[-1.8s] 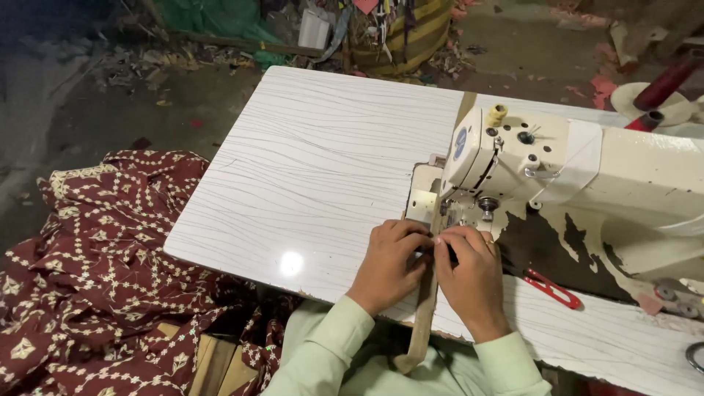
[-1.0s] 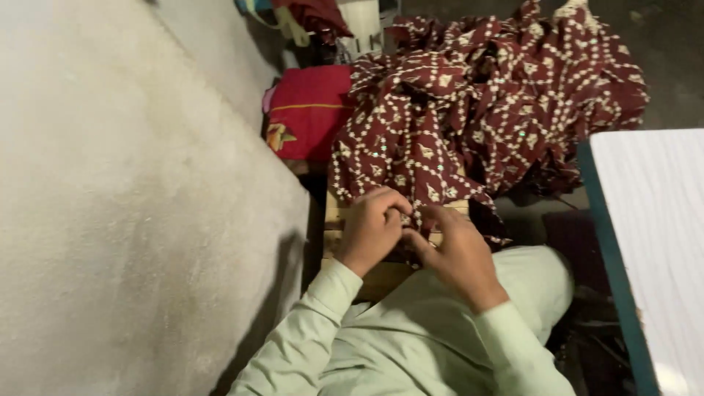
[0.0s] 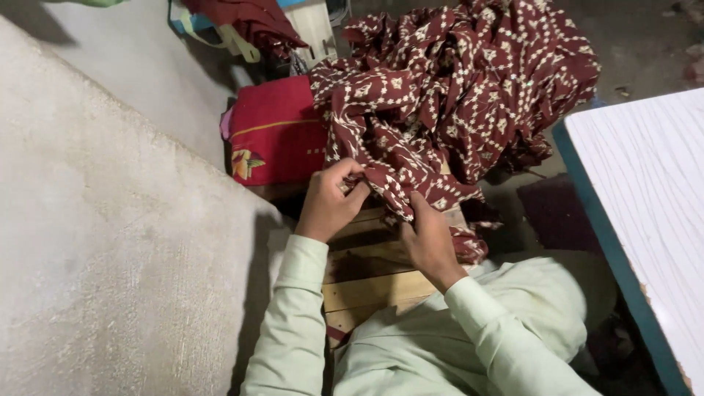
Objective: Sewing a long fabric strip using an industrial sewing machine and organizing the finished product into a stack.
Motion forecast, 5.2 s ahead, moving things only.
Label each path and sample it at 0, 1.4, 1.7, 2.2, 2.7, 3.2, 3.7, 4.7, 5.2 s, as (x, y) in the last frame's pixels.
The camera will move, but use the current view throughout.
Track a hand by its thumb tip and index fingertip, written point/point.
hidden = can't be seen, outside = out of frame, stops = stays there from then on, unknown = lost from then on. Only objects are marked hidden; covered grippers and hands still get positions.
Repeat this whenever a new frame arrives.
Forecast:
maroon floral-patterned fabric: (424, 116) (411, 178) (421, 179) (491, 152) (427, 159) (329, 171) (338, 170) (319, 141) (335, 150)
left hand: (365, 185)/(367, 179) (404, 235)/(435, 211) (355, 209)/(384, 198) (434, 207)/(428, 160) (374, 182)/(380, 165) (360, 233)/(356, 173) (313, 238)/(291, 181) (312, 170)/(299, 129) (318, 211)/(280, 148)
right hand: (402, 220)/(402, 206) (436, 224)/(429, 225) (448, 260)/(448, 254) (427, 193)/(425, 168) (475, 215)/(459, 183) (411, 193)/(399, 160) (419, 196)/(412, 197) (375, 123)/(364, 90) (421, 187)/(407, 154)

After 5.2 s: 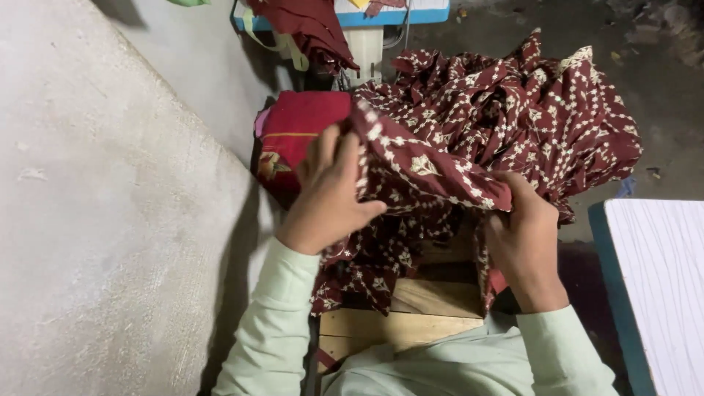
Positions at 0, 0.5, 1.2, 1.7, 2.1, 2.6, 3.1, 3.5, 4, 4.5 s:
maroon floral-patterned fabric: (445, 165) (443, 166) (447, 168) (437, 158) (431, 169) (433, 154) (439, 150) (417, 141) (431, 149) (426, 170)
left hand: (379, 209)/(363, 136) (394, 178)/(407, 180) (388, 250)/(382, 228) (396, 185)/(397, 155) (344, 133)/(340, 133) (409, 171)/(403, 168) (410, 204)/(382, 205) (378, 153)/(362, 179) (405, 199)/(420, 140) (355, 135)/(402, 140)
right hand: (494, 218)/(491, 180) (480, 241)/(496, 227) (493, 231)/(488, 215) (423, 244)/(431, 226) (478, 236)/(470, 227) (395, 261)/(411, 191) (469, 82)/(482, 80) (391, 199)/(394, 204) (360, 248)/(390, 214) (451, 211)/(465, 181)

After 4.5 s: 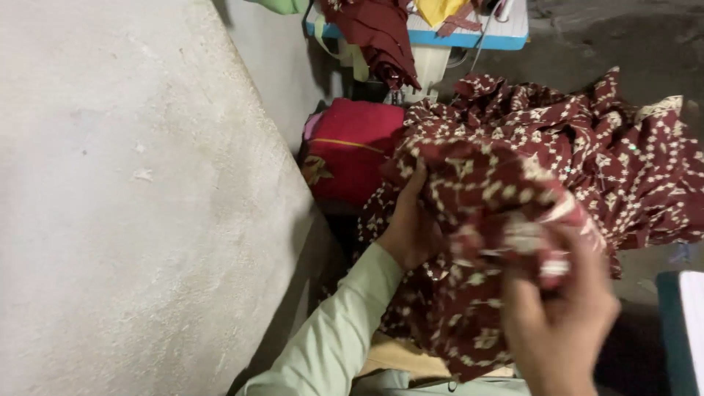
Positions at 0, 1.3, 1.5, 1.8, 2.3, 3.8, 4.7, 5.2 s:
maroon floral-patterned fabric: (495, 209) (482, 200) (482, 198) (491, 198) (514, 201) (513, 187) (696, 248) (696, 248)
left hand: (424, 160)/(467, 170) (424, 297)/(465, 233) (437, 243)/(440, 247) (439, 204)/(449, 193) (465, 294)/(465, 221) (469, 243)/(481, 249) outside outside
right hand: (519, 259)/(541, 231) (435, 275)/(433, 251) (428, 273)/(453, 239) (444, 272)/(446, 285) (603, 220)/(638, 196) (440, 300)/(436, 281) outside outside

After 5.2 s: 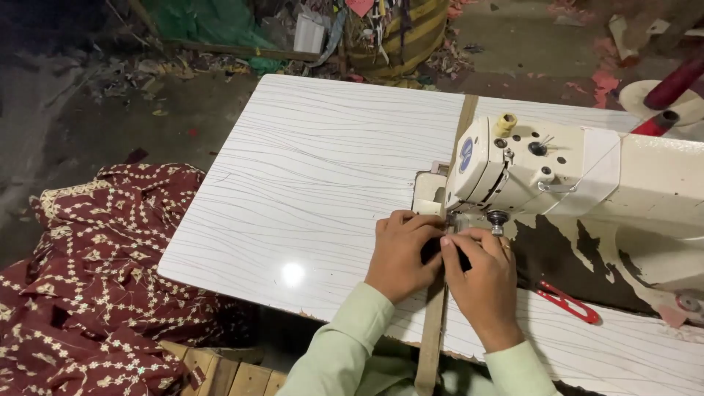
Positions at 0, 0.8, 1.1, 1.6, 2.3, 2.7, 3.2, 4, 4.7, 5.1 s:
long tan fabric strip: (440, 275) (476, 281) (471, 281) (472, 278) (476, 278) (477, 284) (472, 293) (473, 289) (473, 283) (476, 274)
left hand: (442, 256)/(440, 241) (483, 262)/(483, 248) (480, 262)/(483, 247) (472, 257)/(479, 248) (433, 340)/(442, 341) (456, 345)/(430, 369) (451, 362)/(428, 375) (470, 291)/(466, 246) (462, 304)/(476, 264) (459, 307)/(472, 276)
right hand: (446, 238)/(448, 239) (483, 247)/(490, 247) (483, 246)/(492, 245) (487, 246)/(494, 248) (434, 362)/(434, 385) outside/(431, 381) (460, 368)/(460, 328) (431, 358)/(438, 356) (439, 369)/(434, 350) (451, 373)/(435, 346)

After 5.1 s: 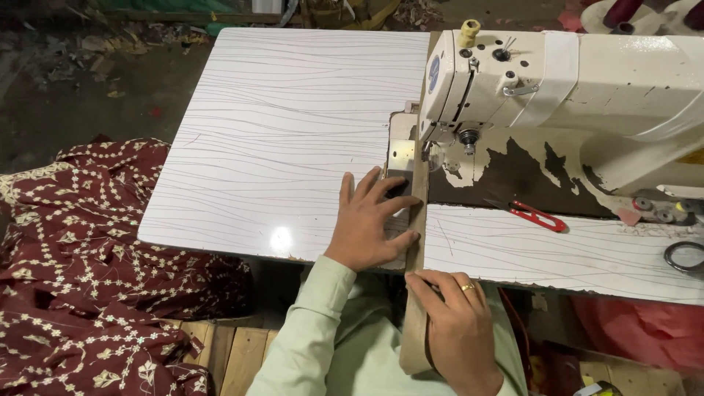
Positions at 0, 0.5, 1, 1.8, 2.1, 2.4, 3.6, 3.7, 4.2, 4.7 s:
long tan fabric strip: (419, 198) (420, 193) (425, 209) (423, 209) (419, 203) (423, 199) (421, 192) (421, 190) (421, 179) (427, 195)
left hand: (416, 233)/(417, 203) (418, 228)/(415, 205) (416, 272)/(424, 292) (427, 303)/(431, 327) (398, 239)/(399, 230) (415, 228)/(414, 209) (421, 251)/(420, 217) (419, 247)/(419, 216) (409, 228)/(416, 210) (424, 269)/(412, 304)
right hand: (430, 292)/(409, 276) (429, 287)/(414, 263) (421, 333)/(439, 289) (433, 294)/(416, 277) (418, 296)/(412, 289) (415, 305)/(413, 292) (442, 310)/(418, 291) (445, 308)/(419, 283) (443, 245)/(423, 234) (421, 304)/(443, 277)

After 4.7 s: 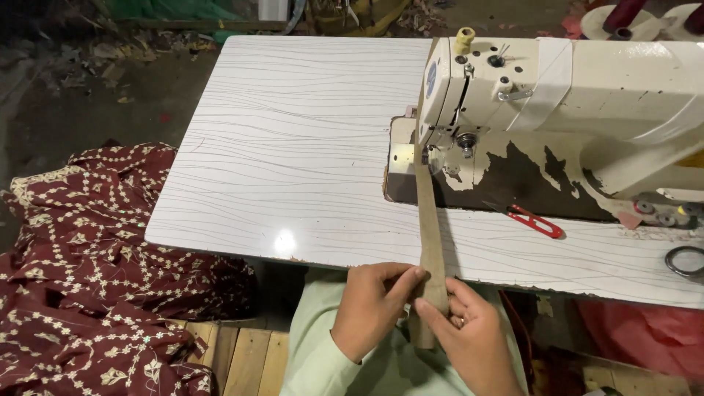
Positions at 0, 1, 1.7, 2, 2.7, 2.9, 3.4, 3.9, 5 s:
long tan fabric strip: (426, 196) (420, 204) (420, 203) (420, 204) (422, 194) (421, 190) (422, 179) (421, 168) (423, 140)
left hand: (422, 269)/(409, 303) (423, 307)/(427, 323) (429, 319)/(417, 335) (425, 340)/(408, 353) (423, 249)/(424, 204) (421, 255)/(419, 219) (418, 252)/(416, 223) (411, 230)/(415, 202) (414, 180)/(419, 161)
right hand: (420, 303)/(442, 277) (427, 352)/(421, 352) (443, 316)/(421, 298) (423, 333)/(412, 322) (421, 346)/(414, 337) (422, 341)/(414, 336) (419, 277)/(417, 273) (430, 243)/(417, 237) (436, 196)/(420, 177)

